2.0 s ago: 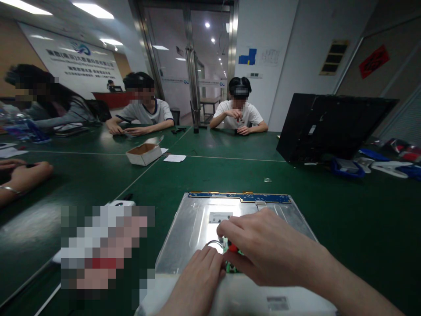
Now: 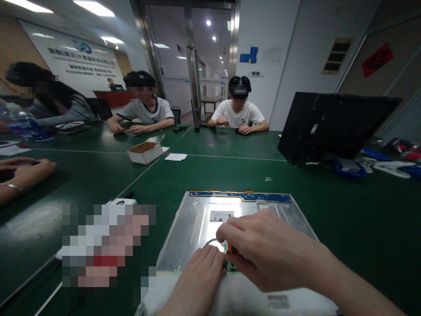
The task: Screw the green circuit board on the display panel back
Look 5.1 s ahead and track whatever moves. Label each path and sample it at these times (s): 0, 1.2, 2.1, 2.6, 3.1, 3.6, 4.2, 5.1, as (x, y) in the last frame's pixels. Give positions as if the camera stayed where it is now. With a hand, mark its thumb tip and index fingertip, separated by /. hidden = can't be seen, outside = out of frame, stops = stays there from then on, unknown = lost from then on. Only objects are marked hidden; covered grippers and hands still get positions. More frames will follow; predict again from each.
orange and black screwdriver: (231, 248) (235, 246) (264, 221) (269, 209) (275, 205) (279, 202) (279, 204) (299, 174)
left hand: (217, 265)/(225, 265) (219, 269)/(226, 264) (217, 265)/(221, 264) (216, 224)/(221, 220) (239, 221)/(240, 225) (267, 237)/(267, 235) (265, 234)/(268, 234) (266, 238)/(267, 236)
right hand: (235, 257)/(229, 251) (230, 253)/(231, 245) (261, 227)/(264, 222) (277, 209)/(270, 207) (283, 206)/(276, 206) (286, 202)/(280, 204) (286, 202)/(287, 209) (287, 177)/(292, 177)

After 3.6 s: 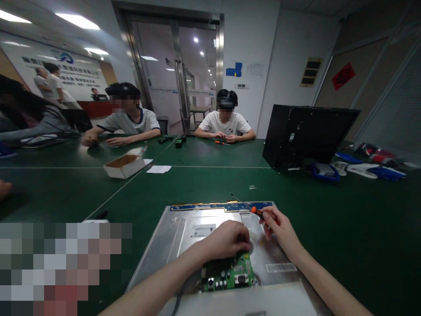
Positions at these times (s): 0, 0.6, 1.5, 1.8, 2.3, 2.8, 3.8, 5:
orange and black screwdriver: (257, 212) (257, 215) (267, 186) (262, 207) (253, 217) stops
right hand: (263, 213)/(259, 215) (263, 212)/(266, 220) (256, 190)/(262, 189) (256, 215)/(255, 206) (254, 224)/(250, 221) (253, 223)/(248, 221) (241, 223)/(256, 220) (249, 218)/(252, 218)

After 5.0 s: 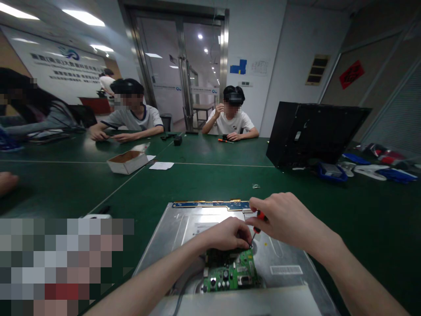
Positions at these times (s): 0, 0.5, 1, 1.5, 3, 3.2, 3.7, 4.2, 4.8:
right hand: (254, 217)/(256, 217) (253, 219)/(255, 217) (255, 224)/(255, 219) (258, 223)/(252, 214) (256, 218)/(258, 213) (257, 223)/(257, 218) (253, 222)/(260, 222) (253, 218)/(259, 219) (249, 226)/(250, 216)

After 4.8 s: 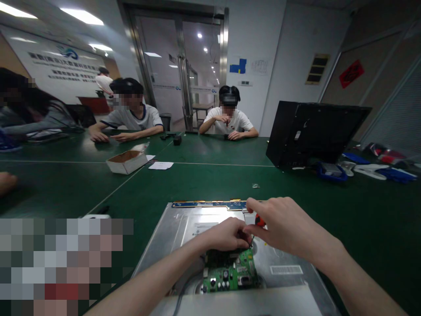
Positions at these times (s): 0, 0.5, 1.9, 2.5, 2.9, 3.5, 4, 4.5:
right hand: (249, 226)/(250, 216) (251, 218)/(255, 214) (260, 225)/(256, 219) (253, 222)/(254, 217) (258, 224)/(254, 221) (254, 225)/(249, 221) (257, 226)/(253, 222) (259, 224)/(254, 219)

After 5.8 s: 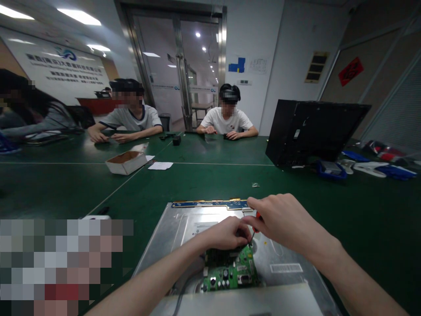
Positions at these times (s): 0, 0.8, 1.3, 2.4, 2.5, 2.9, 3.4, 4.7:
right hand: (250, 218)/(255, 214) (253, 231)/(249, 219) (262, 225)/(253, 217) (258, 226)/(253, 219) (259, 231)/(252, 222) (257, 222)/(256, 220) (254, 222)/(256, 220) (257, 229)/(256, 220)

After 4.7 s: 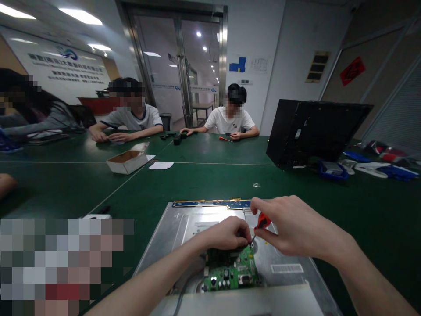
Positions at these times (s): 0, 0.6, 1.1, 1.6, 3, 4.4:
right hand: (258, 230)/(257, 220) (255, 227)/(255, 220) (257, 227)/(255, 223) (259, 226)/(256, 221) (254, 225)/(262, 227) (254, 225)/(258, 220)

